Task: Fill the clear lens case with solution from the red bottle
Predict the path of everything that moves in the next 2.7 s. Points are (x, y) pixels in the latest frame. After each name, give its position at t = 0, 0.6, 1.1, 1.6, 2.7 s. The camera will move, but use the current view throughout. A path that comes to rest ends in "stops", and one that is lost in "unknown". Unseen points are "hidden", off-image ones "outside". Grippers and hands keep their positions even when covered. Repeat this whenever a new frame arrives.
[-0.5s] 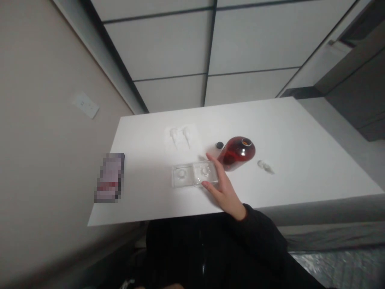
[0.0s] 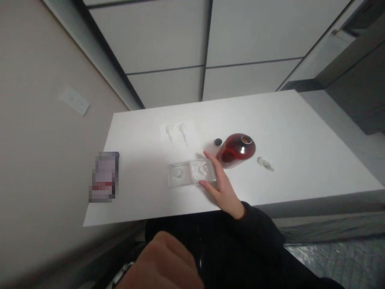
white plastic pump head: (169, 132) (169, 132) (170, 131) (161, 159) (177, 175)

